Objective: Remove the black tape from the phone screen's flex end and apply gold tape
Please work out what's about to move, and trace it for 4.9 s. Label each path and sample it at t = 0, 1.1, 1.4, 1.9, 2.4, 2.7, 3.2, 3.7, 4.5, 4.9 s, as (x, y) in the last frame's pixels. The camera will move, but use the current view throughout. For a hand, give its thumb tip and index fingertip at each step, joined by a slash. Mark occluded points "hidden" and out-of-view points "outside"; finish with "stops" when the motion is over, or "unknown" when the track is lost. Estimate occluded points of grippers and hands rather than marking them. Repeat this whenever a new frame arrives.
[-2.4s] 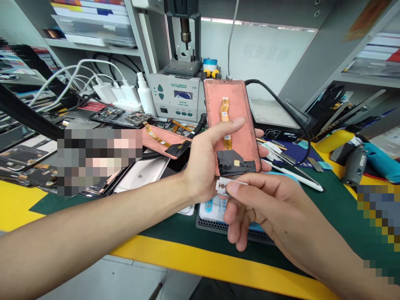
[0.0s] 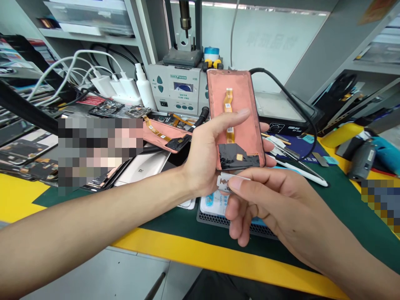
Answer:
left hand: (251, 107)/(270, 128) (253, 109)/(272, 131) (250, 113)/(274, 131) (250, 113)/(273, 132) (251, 111)/(273, 132) (251, 113)/(274, 132) (252, 113)/(275, 133) (249, 114)/(277, 132) (251, 114)/(277, 133) (251, 112)/(274, 130)
right hand: (224, 179)/(230, 208) (225, 184)/(233, 215) (224, 182)/(231, 214) (224, 183)/(231, 215) stops

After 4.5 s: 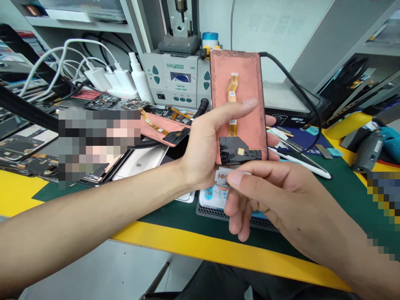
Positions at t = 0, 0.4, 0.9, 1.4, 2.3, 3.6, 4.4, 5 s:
copper-backed phone screen with flex cable: (238, 105) (237, 108) (235, 107) (236, 105) (237, 105) (228, 105) (228, 101) (227, 101)
razor blade: (226, 177) (228, 176) (233, 178) (255, 181) (249, 172) (258, 167) (248, 169) (248, 169)
left hand: (252, 102)/(280, 122) (253, 99)/(277, 119) (242, 90)/(277, 114) (242, 84)/(277, 106) (244, 83)/(276, 107) (236, 81)/(266, 101) (245, 87)/(269, 100) (244, 86)/(271, 105)
right hand: (222, 177)/(231, 211) (222, 173)/(232, 209) (227, 182)/(236, 211) (250, 177)/(260, 200) (245, 169)/(252, 202) (256, 160)/(263, 186) (247, 162)/(243, 196) (245, 164)/(242, 198)

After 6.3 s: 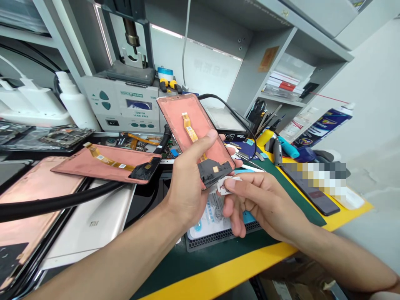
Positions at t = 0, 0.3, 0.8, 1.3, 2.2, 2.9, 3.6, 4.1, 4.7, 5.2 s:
left hand: (218, 130)/(225, 137) (219, 134)/(224, 137) (219, 132)/(227, 144) (218, 130)/(227, 140) (219, 132)/(230, 138) (222, 132)/(234, 140) (219, 133)/(231, 149) (217, 133)/(230, 148) (216, 133)/(228, 147) (218, 133)/(226, 142)

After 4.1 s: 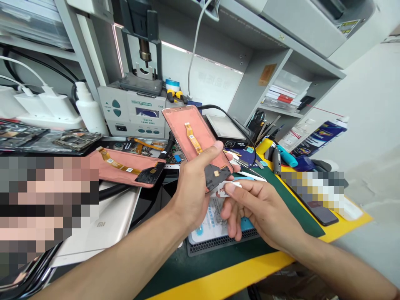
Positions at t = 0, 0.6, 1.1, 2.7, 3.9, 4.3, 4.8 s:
copper-backed phone screen with flex cable: (198, 147) (197, 148) (198, 149) (227, 195) (226, 199) stops
razor blade: (225, 189) (225, 188) (227, 191) hidden (305, 140) (302, 139) (264, 149)
yellow squeeze bottle with needle tip: (264, 148) (264, 148) (264, 148) hidden hidden (278, 132) (216, 160)
left hand: (220, 142)/(231, 156) (219, 143)/(230, 155) (221, 142)/(228, 151) (236, 196)/(215, 207) (277, 148)/(268, 142) (293, 138)/(278, 131) (222, 169)/(218, 151)

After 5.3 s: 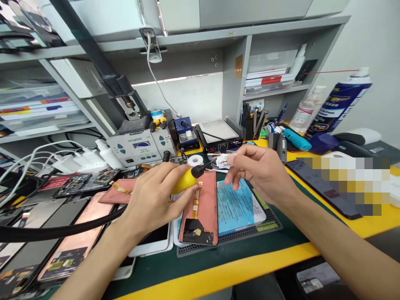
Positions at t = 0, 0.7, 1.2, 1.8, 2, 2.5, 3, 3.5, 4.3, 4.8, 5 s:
razor blade: (224, 162) (222, 165) (223, 166) (223, 170) stops
yellow squeeze bottle with needle tip: (184, 179) (179, 173) (176, 171) stops
left hand: (193, 188)/(191, 168) (185, 181)/(187, 164) (182, 178)/(186, 164) (177, 176)/(185, 163) (178, 176)/(185, 164) (177, 174)/(185, 164) (176, 175)/(185, 165) (176, 174)/(184, 164) (179, 175)/(185, 164) (175, 174)/(185, 163) (176, 174)/(187, 165)
right hand: (225, 157)/(234, 166) (224, 164)/(236, 169) (223, 165)/(234, 169) (223, 169)/(231, 170) (223, 169)/(231, 170) (223, 170)/(227, 171) (221, 171)/(228, 172) (220, 171)/(228, 172) (224, 164)/(233, 168) (222, 167)/(231, 169) (222, 170)/(228, 171)

